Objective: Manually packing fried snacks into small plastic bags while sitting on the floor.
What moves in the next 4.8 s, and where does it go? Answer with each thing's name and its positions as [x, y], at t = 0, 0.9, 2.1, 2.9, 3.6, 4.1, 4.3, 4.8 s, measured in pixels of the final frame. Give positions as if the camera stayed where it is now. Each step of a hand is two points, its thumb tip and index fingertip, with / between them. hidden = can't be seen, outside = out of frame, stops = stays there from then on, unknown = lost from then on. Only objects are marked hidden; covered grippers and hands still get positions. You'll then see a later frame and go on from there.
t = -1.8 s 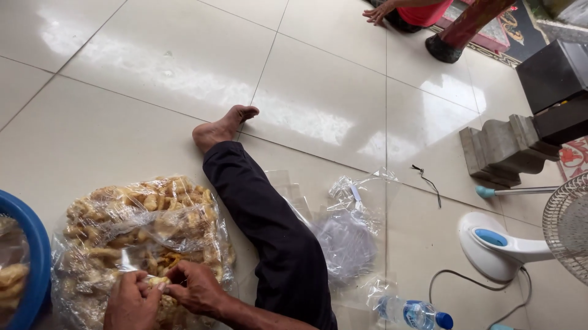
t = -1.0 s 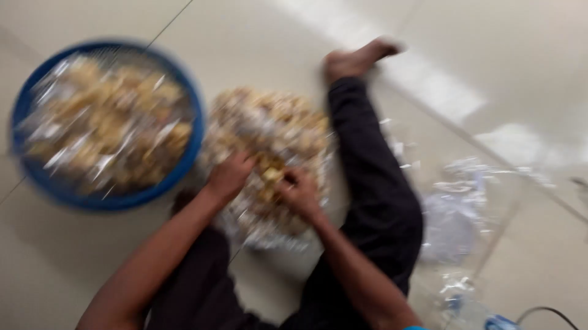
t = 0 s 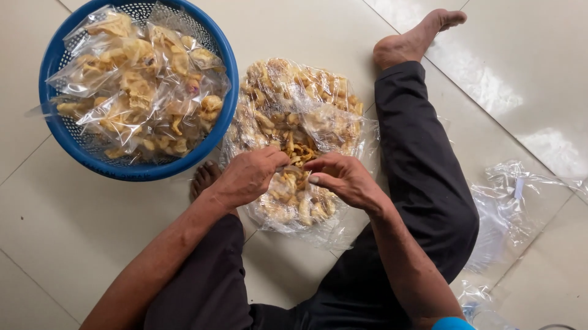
small clear plastic bag: [296, 169] [293, 155] [294, 175] [291, 177] [292, 155] [297, 151] [297, 152] [302, 165]
left hand: [277, 165]/[284, 167] [296, 176]/[293, 171] [274, 170]/[282, 176] [285, 177]/[290, 155] [299, 173]/[298, 164] [294, 174]/[293, 171] [295, 174]/[295, 172] [296, 170]/[302, 157]
right hand: [310, 179]/[305, 169] [294, 179]/[297, 173] [305, 163]/[309, 149] [294, 179]/[301, 177] [301, 178]/[305, 175] [300, 185]/[302, 174] [299, 184]/[302, 174] [307, 178]/[302, 175]

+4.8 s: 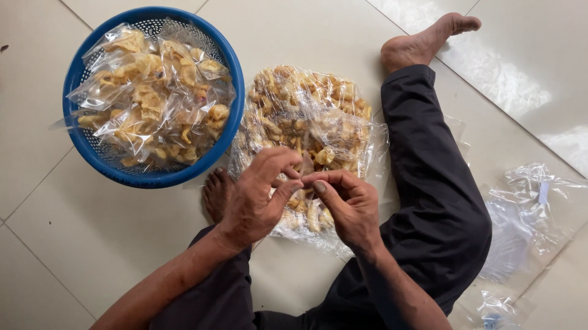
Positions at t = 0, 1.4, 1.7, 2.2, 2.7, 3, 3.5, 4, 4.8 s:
small clear plastic bag: [306, 170] [309, 198] [309, 199] [310, 196] [311, 184] [316, 176] [306, 187] [303, 206] [296, 222]
left hand: [299, 175]/[305, 162] [302, 189]/[306, 194] [304, 188]/[310, 192] [299, 185]/[312, 187] [302, 188]/[313, 173] [319, 203]/[303, 186] [291, 184]/[297, 180] [294, 237]/[278, 223] [285, 231]/[280, 229]
right hand: [313, 183]/[308, 179] [315, 201]/[313, 201] [315, 199]/[314, 204] [317, 199]/[316, 209] [319, 196]/[318, 204] [315, 190]/[314, 200] [321, 182]/[321, 189] [313, 203]/[320, 207] [308, 237]/[298, 228]

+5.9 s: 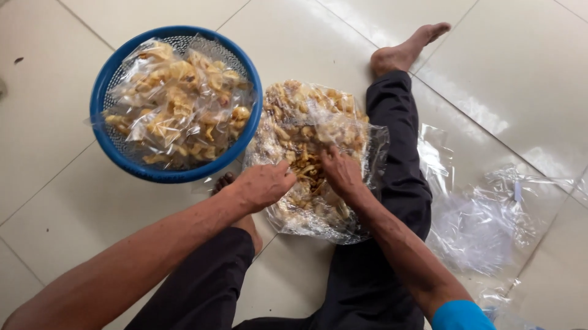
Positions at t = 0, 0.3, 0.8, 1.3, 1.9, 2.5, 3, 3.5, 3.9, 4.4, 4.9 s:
small clear plastic bag: [290, 182] [291, 181] [304, 194] [312, 200] [317, 203] [308, 202] [296, 195] [294, 193] [303, 206] [313, 214] [321, 213]
small rounded fried snack piece: hidden hidden [324, 185] [322, 193] [324, 198] hidden hidden hidden hidden hidden hidden
broad flat fried snack piece: hidden hidden hidden hidden hidden hidden hidden [332, 152] [320, 199] stops
left hand: [278, 179]/[281, 180] [280, 170]/[285, 173] [297, 183]/[299, 182] [299, 184]/[304, 190] [316, 195]/[318, 199] [301, 191]/[304, 195] [285, 187]/[291, 190] [279, 180]/[291, 183] [288, 187]/[301, 194] [305, 206]/[313, 214] [312, 201]/[315, 208]
right hand: [331, 165]/[324, 153] [334, 168]/[337, 160] [316, 191]/[328, 179] [319, 198]/[320, 180] [316, 205]/[319, 189] [307, 219]/[309, 197] [339, 153]/[347, 135] [330, 163]/[331, 159] [338, 199]/[334, 197] [329, 206]/[328, 198] [326, 210]/[324, 203]

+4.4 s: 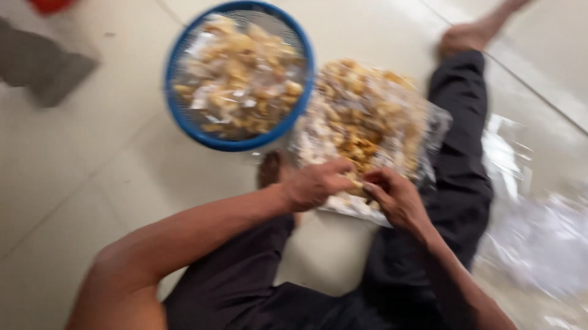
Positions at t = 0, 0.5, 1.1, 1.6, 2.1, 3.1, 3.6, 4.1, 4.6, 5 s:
small clear plastic bag: [349, 192] [356, 194] [363, 203] [363, 197] [394, 229] [378, 219] [372, 217] [374, 198] [144, 35] [209, 62]
small rounded fried snack piece: hidden hidden [345, 216] [333, 206] [340, 214] [355, 231] [370, 231] hidden hidden hidden
broad flat fried snack piece: [358, 185] [361, 180] [367, 195] [372, 204] [377, 214] [367, 210] [362, 212] [379, 190] hidden hidden
left hand: [341, 182]/[350, 190] [349, 179]/[352, 186] [356, 180]/[361, 180] [368, 174]/[375, 171] [379, 192]/[385, 194] [374, 186]/[379, 175] [360, 193]/[355, 194] [370, 186]/[362, 181] [142, 42]/[145, 34] [207, 106]/[203, 90]
right hand: [366, 187]/[366, 180] [363, 189]/[362, 181] [379, 182]/[379, 176] [378, 185]/[376, 179] [386, 214]/[390, 199] [380, 190]/[382, 190] [367, 215]/[377, 178] [399, 189]/[406, 167] [408, 188]/[404, 183] [473, 188]/[469, 181]

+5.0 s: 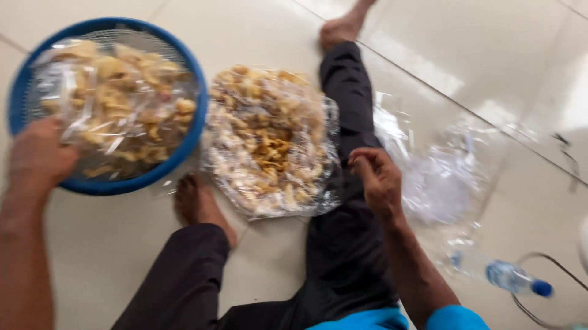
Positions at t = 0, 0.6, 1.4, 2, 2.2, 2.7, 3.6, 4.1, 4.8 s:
small clear plastic bag: [57, 96] hidden hidden [1, 120] stops
small clear plastic bag: hidden [385, 149] [378, 154] [353, 195] [328, 214] [312, 201] [322, 168] [291, 213] [283, 209]
left hand: [72, 147]/[60, 130] [247, 176]/[263, 149] [287, 234]/[298, 219] [307, 203]/[305, 185] [313, 198]/[308, 166] [297, 203]/[303, 169] [272, 194]/[280, 182] [288, 212]/[283, 191] [278, 186]/[281, 168]
right hand: [358, 160]/[354, 155] [387, 151]/[390, 155] [375, 157]/[384, 160] [362, 172]/[367, 165] [328, 197]/[331, 195] [326, 194]/[337, 155] [341, 169]/[333, 165] [298, 207]/[296, 181] [289, 192]/[282, 188]

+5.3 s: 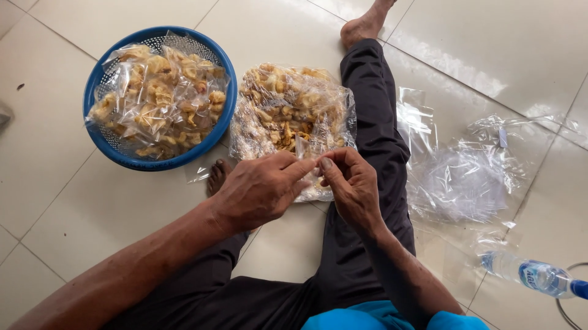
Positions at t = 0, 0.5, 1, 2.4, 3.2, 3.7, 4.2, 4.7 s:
small clear plastic bag: [307, 158] [299, 187] [292, 219] [314, 194] [282, 186] [274, 179] [271, 167] [284, 186]
curved fried snack piece: hidden hidden hidden hidden hidden hidden [293, 129] [294, 167]
left hand: [304, 178]/[318, 159] [281, 173]/[292, 175] [278, 208]/[280, 209] [312, 228]/[335, 193] [278, 197]/[277, 198] [267, 192]/[264, 196] [268, 176]/[277, 171] [274, 194]/[273, 194]
right hand: [322, 162]/[320, 164] [316, 173]/[304, 167] [300, 227]/[296, 212] [302, 217]/[302, 211] [298, 151]/[298, 149] [308, 114]/[295, 108] [295, 126]/[293, 119] [309, 161]/[303, 152]

